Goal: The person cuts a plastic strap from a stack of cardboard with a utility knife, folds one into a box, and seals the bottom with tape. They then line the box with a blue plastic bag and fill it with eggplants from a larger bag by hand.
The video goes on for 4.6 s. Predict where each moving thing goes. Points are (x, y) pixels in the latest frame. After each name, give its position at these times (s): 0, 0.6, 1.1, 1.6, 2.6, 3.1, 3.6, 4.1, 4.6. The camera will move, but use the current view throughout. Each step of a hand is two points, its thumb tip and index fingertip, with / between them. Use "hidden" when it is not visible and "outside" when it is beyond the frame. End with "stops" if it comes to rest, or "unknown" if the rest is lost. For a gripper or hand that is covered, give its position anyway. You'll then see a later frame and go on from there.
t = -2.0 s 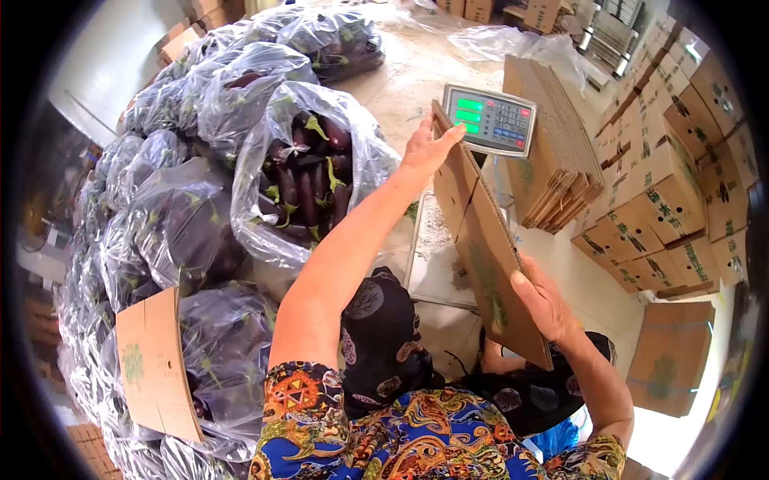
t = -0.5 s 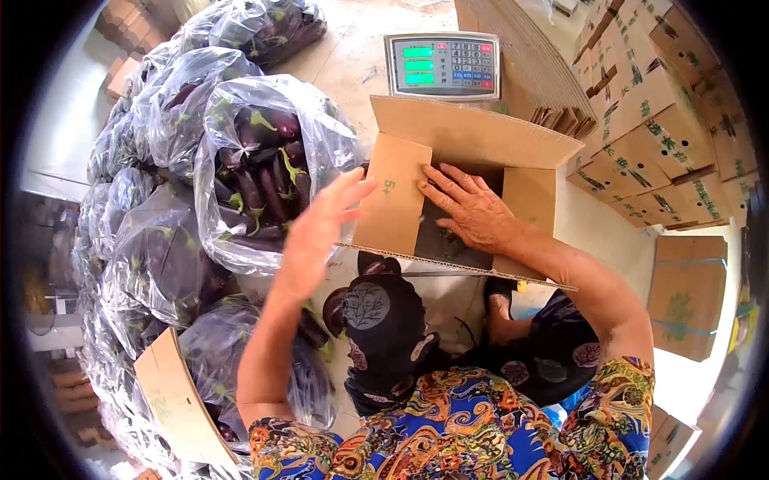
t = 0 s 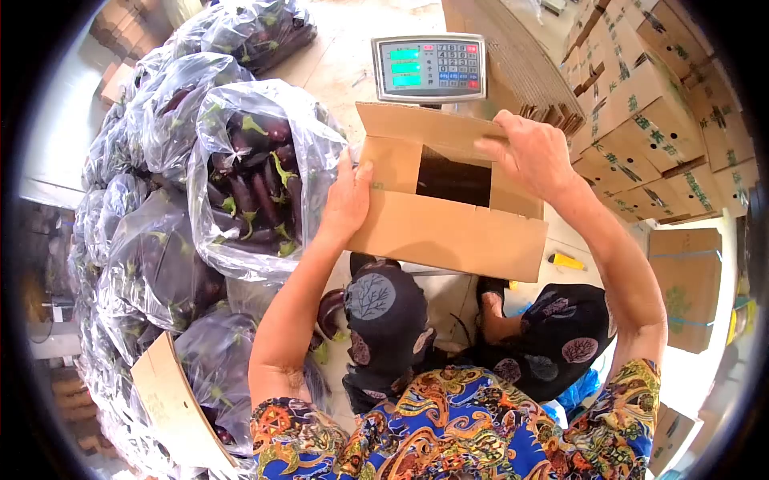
brown cardboard box: (447, 198) (443, 208) (437, 218) (421, 220) (443, 213) (458, 215) (469, 230) stops
yellow tape dispenser: (513, 283) (513, 283) (513, 283) (528, 271) (613, 208) (479, 169) (466, 174) (458, 172) (427, 179)
left hand: (363, 164)/(345, 155) (373, 137)/(380, 134) (384, 136)/(381, 136) (372, 128)/(373, 132) (386, 140)/(383, 139) (395, 140)/(393, 138) (431, 143)/(443, 158) (432, 150)/(450, 157) (375, 159)/(384, 168)
right hand: (487, 143)/(500, 115) (469, 242)/(471, 181) (576, 189)/(576, 177) (538, 283)/(535, 273) (620, 235)/(603, 204) (486, 201)/(506, 158) (489, 209)/(506, 165) (488, 212)/(503, 165) (464, 220)/(478, 166)

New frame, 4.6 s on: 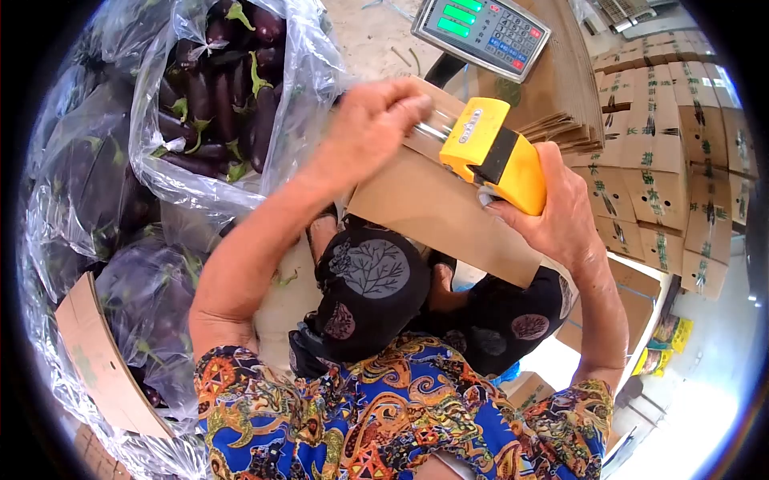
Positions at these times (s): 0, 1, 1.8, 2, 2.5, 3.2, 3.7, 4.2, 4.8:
yellow tape dispenser: (495, 158) (483, 161) (477, 159) (483, 158) (483, 151) (562, 246) (529, 241) (523, 253) (502, 235)
left hand: (421, 103)/(421, 116) (335, 120)/(335, 127) (368, 112)/(370, 119) (387, 108)/(388, 120) (440, 104)/(437, 73) (433, 95)/(421, 67) (430, 89)/(414, 66) (425, 86)/(409, 64) (430, 89)/(418, 68)
right hand: (493, 206)/(527, 159) (500, 207)/(529, 168) (498, 205)/(520, 161) (502, 202)/(522, 158) (499, 194)/(523, 157) (557, 268)/(578, 248) (514, 257)/(536, 236) (527, 274)/(543, 256) (501, 251)/(513, 236)

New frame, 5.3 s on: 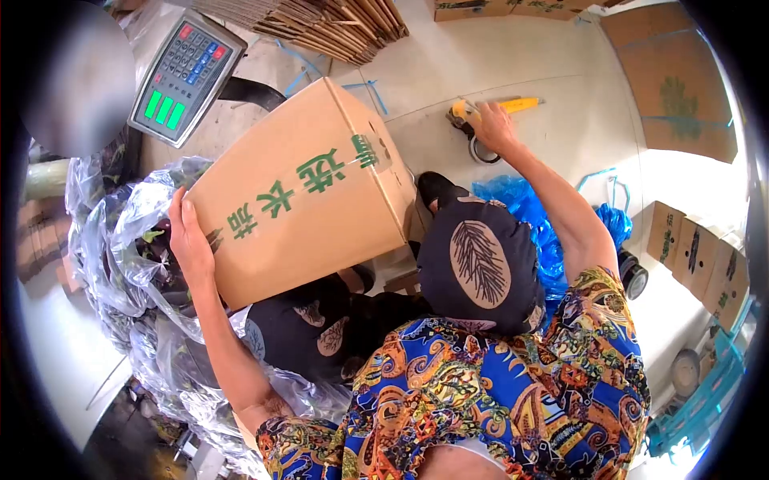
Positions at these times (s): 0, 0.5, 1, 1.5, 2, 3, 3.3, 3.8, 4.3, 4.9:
brown cardboard box: (303, 194) (287, 203) (266, 213) (238, 259) (246, 272) (315, 194) (334, 180) (303, 190) (304, 211) (305, 242)
left hand: (184, 202)/(182, 188) (176, 209)/(169, 197) (166, 238)/(185, 228) (167, 251)/(183, 231) (209, 209)/(203, 191) (250, 209)/(261, 204) (264, 200)/(285, 190) (338, 288)/(341, 285) (362, 294)/(365, 293) (315, 306)/(318, 301)
right hand: (463, 120)/(474, 104) (364, 124)/(359, 101) (342, 113)/(354, 122) (275, 87)/(267, 72) (314, 283)/(303, 274) (373, 85)/(385, 67) (375, 112)/(368, 94) (348, 83)/(348, 62) (313, 117)/(337, 73) (457, 114)/(464, 88)

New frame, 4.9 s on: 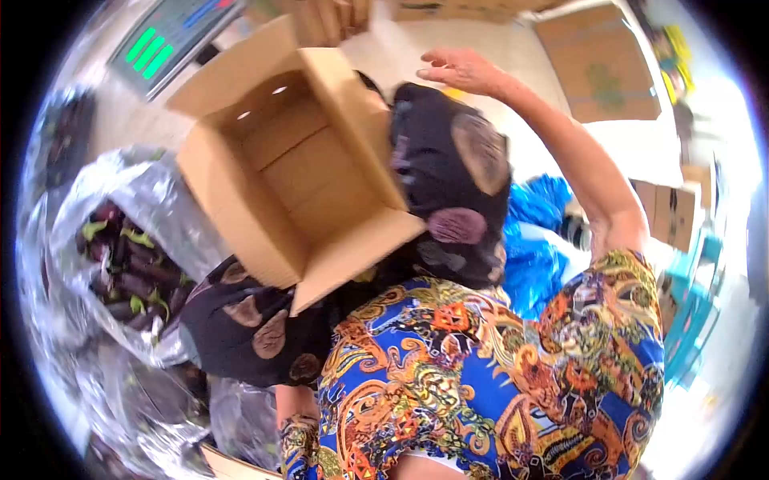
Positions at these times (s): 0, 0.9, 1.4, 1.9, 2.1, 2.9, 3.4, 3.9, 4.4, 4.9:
blue plastic bag: hidden (459, 182) (501, 171) (554, 84) (401, 105) (192, 118) (208, 141) (224, 158) (220, 166) (218, 181)
left hand: (271, 306)/(273, 302) (219, 307)/(221, 301) (136, 276)/(140, 261) (474, 182)/(452, 82) (241, 92)/(248, 73) (78, 230)/(79, 210) (131, 206)/(133, 189) (138, 198)/(144, 180) (149, 214)/(150, 194) (139, 208)/(145, 193)
right hand: (427, 76)/(429, 60) (464, 178)/(481, 173) (549, 134)/(538, 135) (529, 127)/(451, 97) (537, 145)/(531, 104) (245, 158)/(233, 147) (329, 185)/(329, 174) (276, 119)/(283, 106) (260, 131)/(264, 118) (298, 261)/(281, 255)

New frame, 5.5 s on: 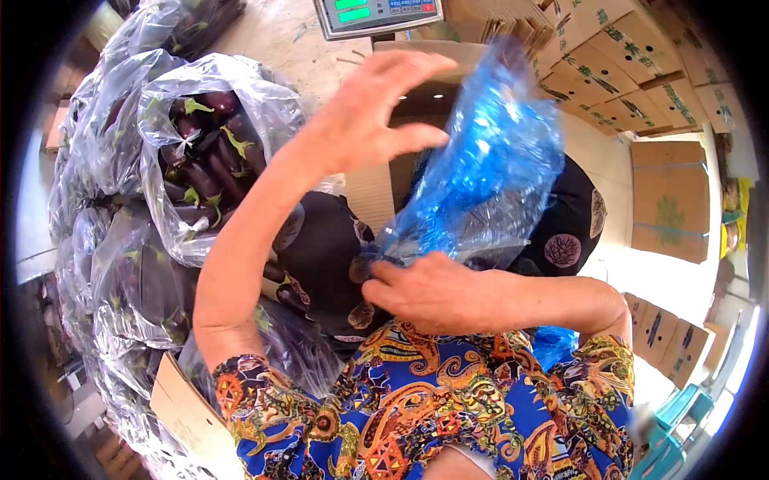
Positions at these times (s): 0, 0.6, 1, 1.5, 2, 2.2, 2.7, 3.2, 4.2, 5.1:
blue plastic bag: (481, 174) (482, 184) (442, 163) (424, 151) (419, 135) (421, 135) (442, 175) (436, 141) (432, 164) (432, 143)
left hand: (436, 132)/(441, 56) (434, 82)/(441, 86) (324, 73)/(323, 75) (282, 100)/(286, 96) (272, 77)/(277, 82) (288, 66)/(293, 73) (341, 145)/(346, 146) (337, 134)/(337, 106) (357, 284)/(364, 274) (349, 198)/(334, 205)
right hand: (407, 305)/(385, 290) (393, 311)/(376, 296) (464, 323)/(456, 311) (468, 116)/(472, 76) (498, 14)/(489, 22) (484, 17)/(482, 26) (510, 87)/(510, 86) (487, 238)/(468, 173) (483, 273)/(482, 263) (481, 228)/(479, 209)

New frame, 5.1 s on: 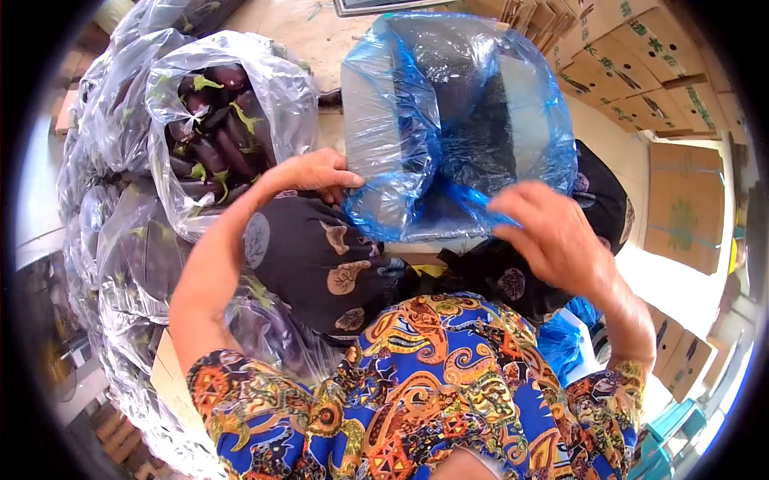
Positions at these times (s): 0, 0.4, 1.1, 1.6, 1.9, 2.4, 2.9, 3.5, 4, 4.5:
brown cardboard box: (457, 134) (457, 134) (457, 134) (457, 134) (457, 134) (457, 134) (446, 146) (451, 134) stops
blue plastic bag: (457, 132) (450, 132) (476, 147) (484, 148) (492, 148) (481, 142) (458, 132) stops
long purple eggplant: (263, 144) (263, 144) (263, 144) (263, 144) (263, 144) (263, 144) (263, 144) (242, 144) (435, 83) (494, 152)
left hand: (362, 185)/(346, 191) (354, 194)/(357, 196) (336, 160)/(331, 148) (465, 134)/(472, 133) (462, 110)/(468, 109) (410, 94)/(389, 57) (366, 125)/(359, 107) (268, 157)/(243, 154) (388, 120)/(379, 48) (276, 169)/(283, 158)
right hand: (505, 231)/(504, 210) (448, 211)/(450, 180) (476, 199)/(476, 190) (463, 195)/(454, 188) (469, 224)/(469, 219) (461, 171)/(458, 169) (418, 209)/(405, 190) (451, 200)/(444, 185) (428, 62)/(433, 39) (440, 108)/(458, 96)

